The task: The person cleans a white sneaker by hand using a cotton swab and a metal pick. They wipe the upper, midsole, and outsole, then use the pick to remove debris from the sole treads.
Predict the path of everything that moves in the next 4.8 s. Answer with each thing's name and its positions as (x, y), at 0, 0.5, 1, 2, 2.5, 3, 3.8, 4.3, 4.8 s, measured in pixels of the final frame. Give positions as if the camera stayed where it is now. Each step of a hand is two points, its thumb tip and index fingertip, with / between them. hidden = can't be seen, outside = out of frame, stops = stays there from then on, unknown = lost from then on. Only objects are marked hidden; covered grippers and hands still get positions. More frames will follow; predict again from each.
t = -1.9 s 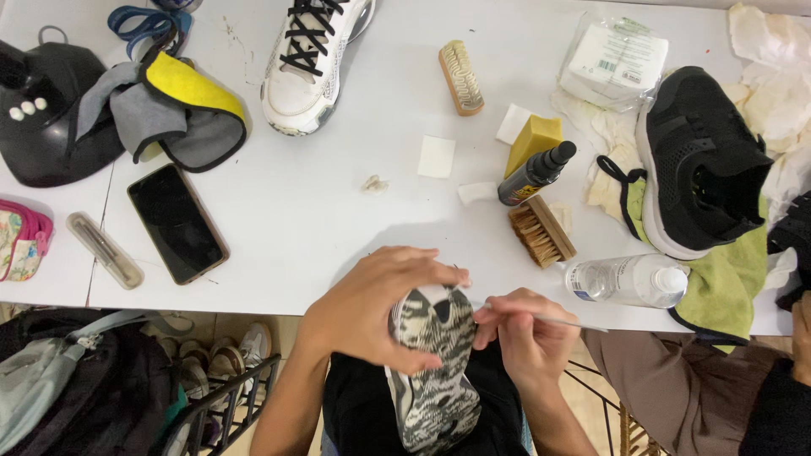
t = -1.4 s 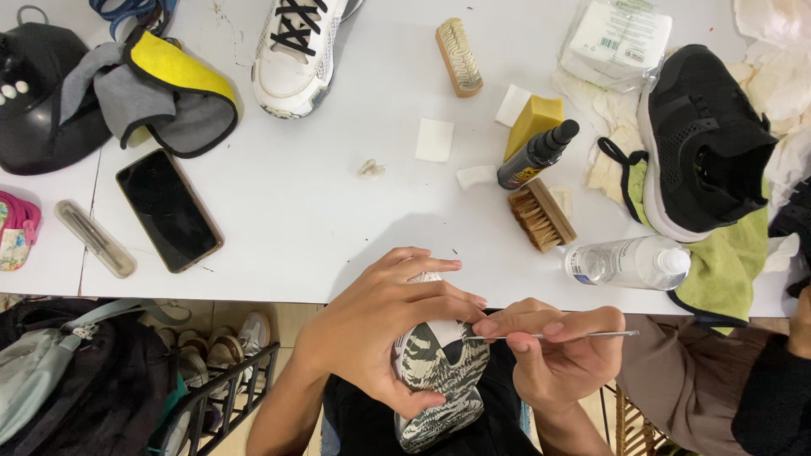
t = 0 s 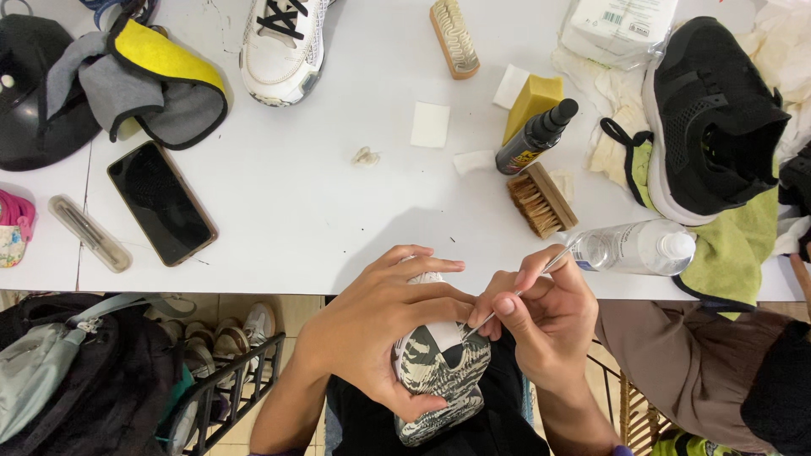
white sneaker with camouflage sole: (438, 365) (440, 361) (440, 357) (439, 346) (438, 327) (427, 327) (415, 310) (415, 307) (422, 309)
thin metal pick: (517, 290) (522, 288) (520, 283) (526, 265) (525, 266) (531, 308) (521, 330) (520, 312) (505, 288)
left hand: (447, 404)/(478, 322) (448, 400)/(474, 318) (448, 393)/(477, 312) (443, 363)/(477, 287) (437, 322)/(467, 246) (422, 320)/(449, 271) (412, 342)/(446, 302) (417, 339)/(447, 300) (422, 344)/(453, 306)
right hand: (503, 293)/(524, 293) (498, 294)/(523, 294) (500, 288)/(524, 289) (508, 270)/(527, 270) (504, 260)/(526, 268) (501, 295)/(524, 308) (490, 320)/(517, 329) (488, 309)/(515, 313) (483, 293)/(507, 293)

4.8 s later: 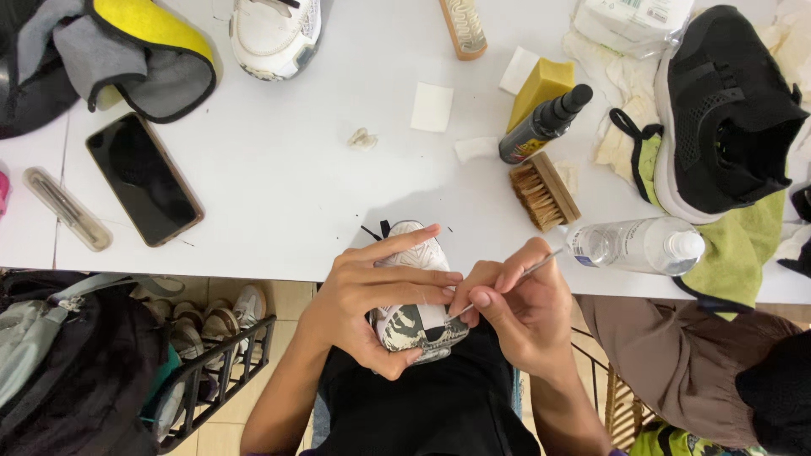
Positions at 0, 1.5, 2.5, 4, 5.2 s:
thin metal pick: (504, 284) (507, 282) (511, 285) (517, 292) (517, 300)
right hand: (481, 288)/(506, 288) (485, 283)/(511, 282) (490, 286)/(515, 287) (490, 289)/(516, 295) (483, 303)/(510, 305)

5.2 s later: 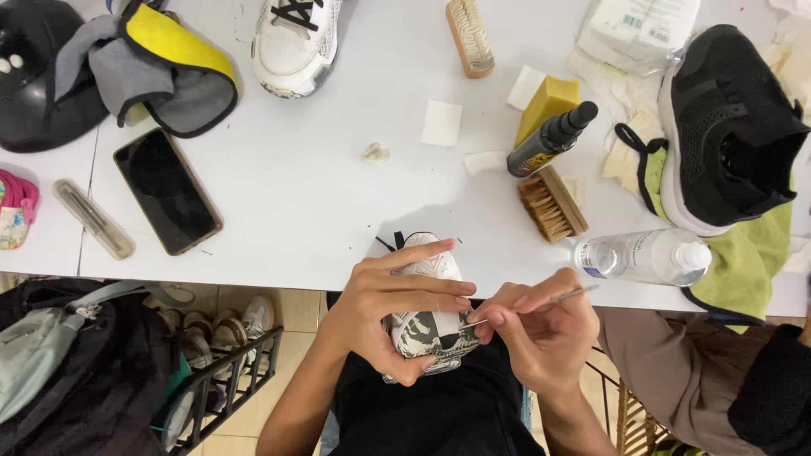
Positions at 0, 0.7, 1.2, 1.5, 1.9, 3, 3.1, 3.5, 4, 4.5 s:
thin metal pick: (528, 307) (515, 299) (517, 295) (519, 297) (518, 294) (514, 292) (514, 292) (516, 293) (522, 275) (461, 225)
left hand: (432, 348)/(465, 307) (435, 347)/(464, 309) (433, 347)/(464, 309) (432, 345)/(465, 308) (432, 346)/(465, 307) (429, 348)/(463, 309) (432, 347)/(464, 308) (430, 347)/(465, 308) (438, 356)/(454, 299) (438, 376)/(424, 253)
right hand: (495, 309)/(522, 311) (487, 300)/(515, 302) (495, 295)/(517, 298) (494, 300)/(522, 302) (497, 295)/(519, 299) (494, 291)/(518, 292) (494, 291)/(518, 292) (491, 295)/(518, 295) (511, 262)/(505, 264) (458, 236)/(443, 212)

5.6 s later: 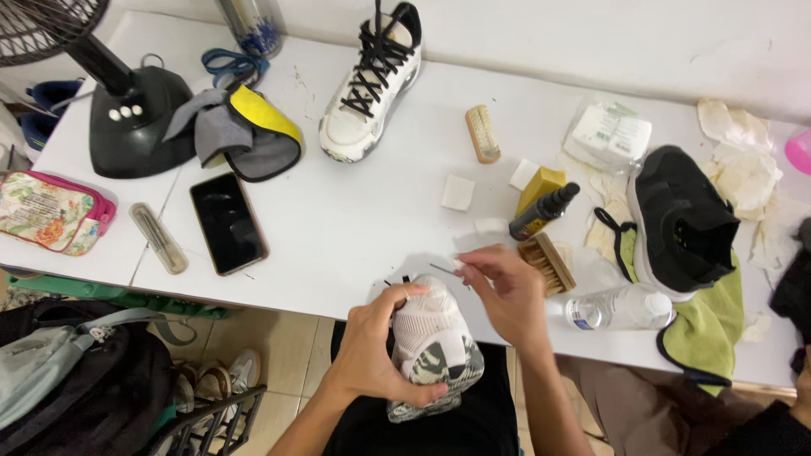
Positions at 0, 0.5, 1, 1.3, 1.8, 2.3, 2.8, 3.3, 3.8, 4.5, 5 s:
white sneaker with camouflage sole: (433, 345) (451, 341) (462, 340) (463, 337) (461, 334) (462, 331) (465, 332) (467, 332) (464, 332) (465, 339) (445, 350)
small crumpled cotton wad: (456, 265) (480, 345) (497, 345) (499, 348) (487, 332) (495, 350) (501, 334) hidden hidden (532, 327) (540, 338)
left hand: (444, 385)/(423, 291) (466, 376)/(447, 282) (478, 395)/(461, 291) (477, 394)/(461, 287) (472, 392)/(458, 287) (474, 391)/(462, 287) (474, 392)/(462, 288) (476, 394)/(467, 287) (474, 395)/(466, 286) (472, 393)/(463, 289) (441, 351)/(421, 256)
right hand: (465, 270)/(461, 258) (486, 355)/(478, 342) (497, 350)/(494, 347) (503, 351)/(490, 355) (492, 341)/(483, 339) (504, 364)/(489, 363) (503, 343)/(496, 342) (495, 340)/(487, 335) (487, 338)/(479, 334) (535, 335)/(529, 333) (538, 348)/(538, 346)

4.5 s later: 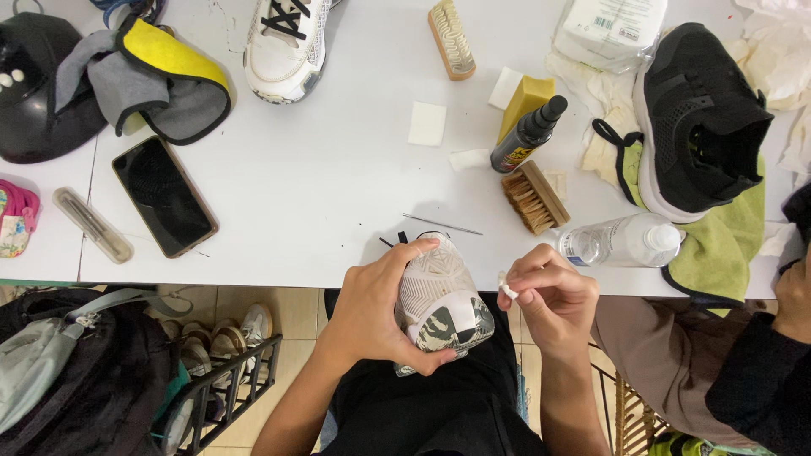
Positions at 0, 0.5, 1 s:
white sneaker with camouflage sole: (440, 301) (413, 322) (422, 328)
small crumpled cotton wad: (508, 290) (517, 298) (464, 268)
left hand: (452, 357)/(434, 246) (407, 325)/(377, 216) (425, 286)/(413, 219)
right hand: (517, 290)/(511, 287) (520, 307)/(522, 301) (472, 274)/(466, 274)

